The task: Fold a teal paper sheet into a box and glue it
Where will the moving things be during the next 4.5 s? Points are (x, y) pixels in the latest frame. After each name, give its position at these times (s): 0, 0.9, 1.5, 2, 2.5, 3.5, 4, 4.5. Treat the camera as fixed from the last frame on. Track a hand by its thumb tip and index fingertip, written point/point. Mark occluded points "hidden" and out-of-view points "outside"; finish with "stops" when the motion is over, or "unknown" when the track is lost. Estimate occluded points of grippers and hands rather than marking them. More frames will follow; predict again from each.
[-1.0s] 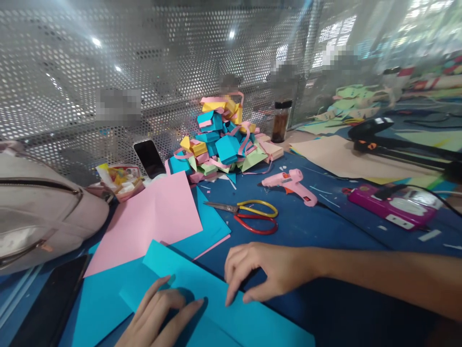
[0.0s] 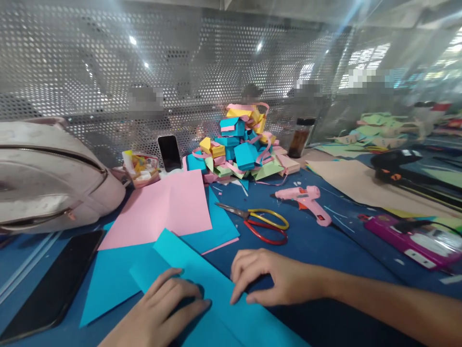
creased teal paper sheet: (213, 301) (221, 300) (222, 300) (220, 304) (204, 290) (203, 294) (203, 294) (215, 293)
left hand: outside/(213, 305) outside/(230, 303) (203, 304)/(216, 314) outside outside/(189, 332) (171, 315)/(194, 296) (185, 327)/(206, 307) (199, 337)/(222, 307)
right hand: (248, 308)/(231, 307) (235, 286)/(229, 277) (233, 296)/(223, 295) (233, 309)/(233, 306) (243, 330)/(214, 314) (252, 317)/(217, 321) (250, 319)/(212, 304) (244, 307)/(218, 307)

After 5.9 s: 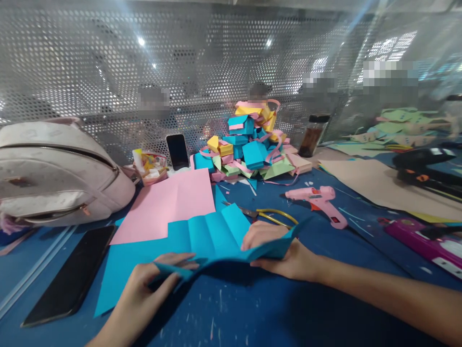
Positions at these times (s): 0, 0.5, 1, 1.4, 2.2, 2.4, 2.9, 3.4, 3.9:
creased teal paper sheet: (217, 251) (220, 279) (215, 238) (214, 240) (212, 246) (212, 246) (218, 276) stops
left hand: (183, 271)/(193, 264) (195, 289)/(203, 292) (177, 259)/(173, 237) (181, 272)/(204, 251) (186, 281)/(209, 263) (165, 275)/(196, 252) (186, 321)/(215, 308) (183, 292)/(214, 280) (175, 263)/(181, 231)
right hand: (253, 265)/(251, 258) (260, 288)/(242, 285) (251, 237)/(244, 239) (249, 237)/(245, 199) (246, 281)/(221, 264) (246, 280)/(221, 263) (249, 274)/(226, 243) (246, 260)/(229, 250) (246, 261)/(229, 247)

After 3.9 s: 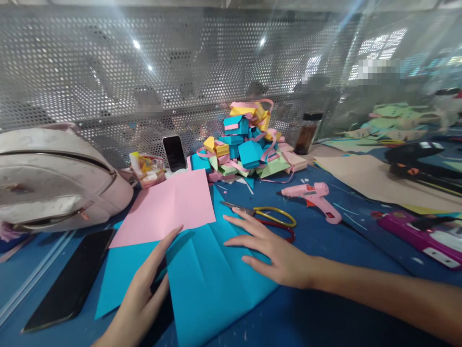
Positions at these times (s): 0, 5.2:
creased teal paper sheet: (215, 276) (233, 291)
right hand: (243, 259)/(227, 246) (253, 253)/(274, 249)

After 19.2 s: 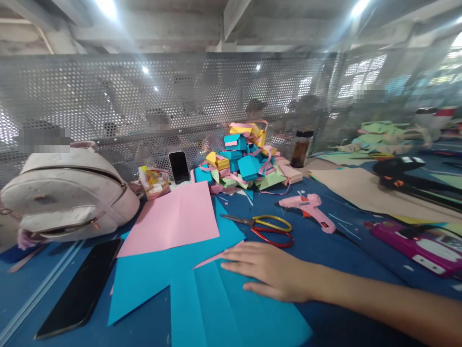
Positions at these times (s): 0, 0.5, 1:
creased teal paper sheet: (227, 310) (238, 310) (235, 309)
right hand: (246, 293)/(221, 269) (241, 286)/(236, 250) (245, 287)/(243, 272)

